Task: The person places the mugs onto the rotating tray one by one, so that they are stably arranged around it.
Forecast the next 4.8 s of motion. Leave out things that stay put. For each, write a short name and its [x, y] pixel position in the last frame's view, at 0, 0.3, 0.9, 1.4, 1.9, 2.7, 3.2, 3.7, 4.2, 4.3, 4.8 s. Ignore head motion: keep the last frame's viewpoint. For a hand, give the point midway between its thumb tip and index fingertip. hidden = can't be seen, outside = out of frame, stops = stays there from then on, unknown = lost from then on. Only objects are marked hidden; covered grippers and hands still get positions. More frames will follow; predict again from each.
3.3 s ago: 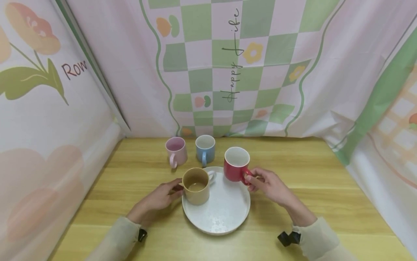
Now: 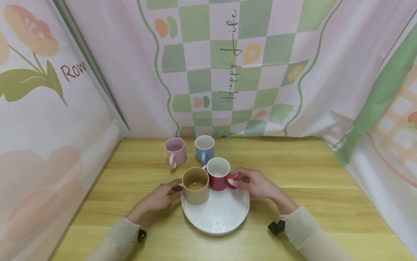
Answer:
red mug: [218, 174] [218, 174] [218, 173] [218, 174] [218, 174] [219, 175] [222, 175] [224, 176] [227, 178] stops
mustard yellow mug: [195, 186] [195, 186] [195, 186] [195, 186] [195, 186] [196, 185] [197, 183] [198, 182] [200, 179] stops
left hand: [193, 186] [193, 186] [194, 186] [193, 186] [192, 185] [185, 177] [180, 170] [176, 164] [177, 162] stops
right hand: [240, 181] [241, 180] [242, 177] [246, 175] [249, 178] [249, 180] [250, 182] [251, 184] stops

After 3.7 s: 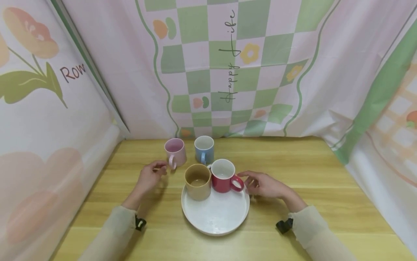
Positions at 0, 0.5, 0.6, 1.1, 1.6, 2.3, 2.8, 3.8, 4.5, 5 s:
pink mug: [175, 152] [175, 152] [175, 152] [175, 152] [175, 152] [175, 152] [175, 152] [173, 153] [171, 157] [170, 161]
left hand: [175, 165] [176, 163] [177, 163] [177, 161] [178, 160] [182, 158] [182, 158] [179, 159] [176, 165] [174, 172]

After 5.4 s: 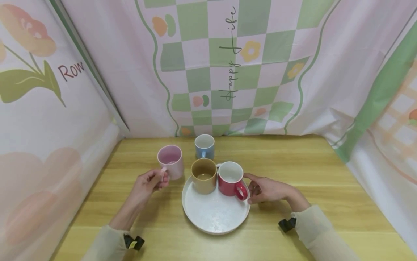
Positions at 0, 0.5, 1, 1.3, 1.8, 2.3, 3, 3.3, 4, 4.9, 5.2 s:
pink mug: [171, 162] [172, 169] [176, 174] [177, 177] [182, 183] [191, 188] [208, 193] [217, 196] [227, 201] [232, 202] [231, 202]
left hand: [174, 175] [174, 183] [175, 189] [176, 194] [179, 200] [188, 205] [204, 210] [213, 212] [223, 215] [229, 218] [228, 218]

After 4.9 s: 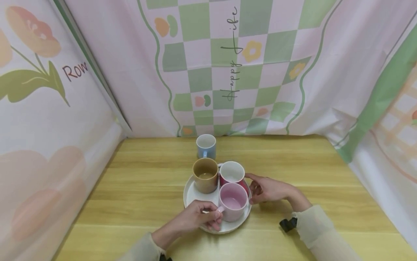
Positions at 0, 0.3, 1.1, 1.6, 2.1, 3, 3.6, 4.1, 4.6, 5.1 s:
left hand: [230, 217] [229, 217] [230, 216] [230, 216] [221, 206] [206, 192] [194, 177] [192, 168] [195, 162] [200, 161]

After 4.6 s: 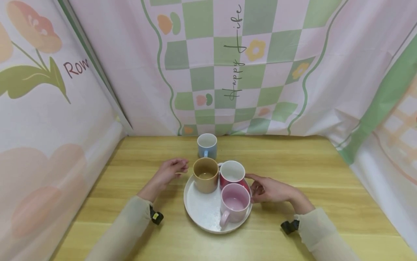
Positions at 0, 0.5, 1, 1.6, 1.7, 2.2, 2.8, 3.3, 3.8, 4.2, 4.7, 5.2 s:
left hand: [196, 162] [201, 160] [205, 158] [211, 155] [211, 156] [213, 157] [207, 156] [207, 156] [208, 155] [206, 154] [204, 155] [200, 155]

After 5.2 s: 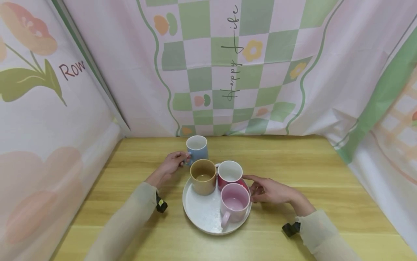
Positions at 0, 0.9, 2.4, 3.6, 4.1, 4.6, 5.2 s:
blue mug: [197, 149] [187, 152] [174, 164] [173, 181] [181, 186] [194, 194] [203, 198]
left hand: [198, 156] [187, 159] [170, 173] [165, 193] [173, 198] [185, 205] [194, 208]

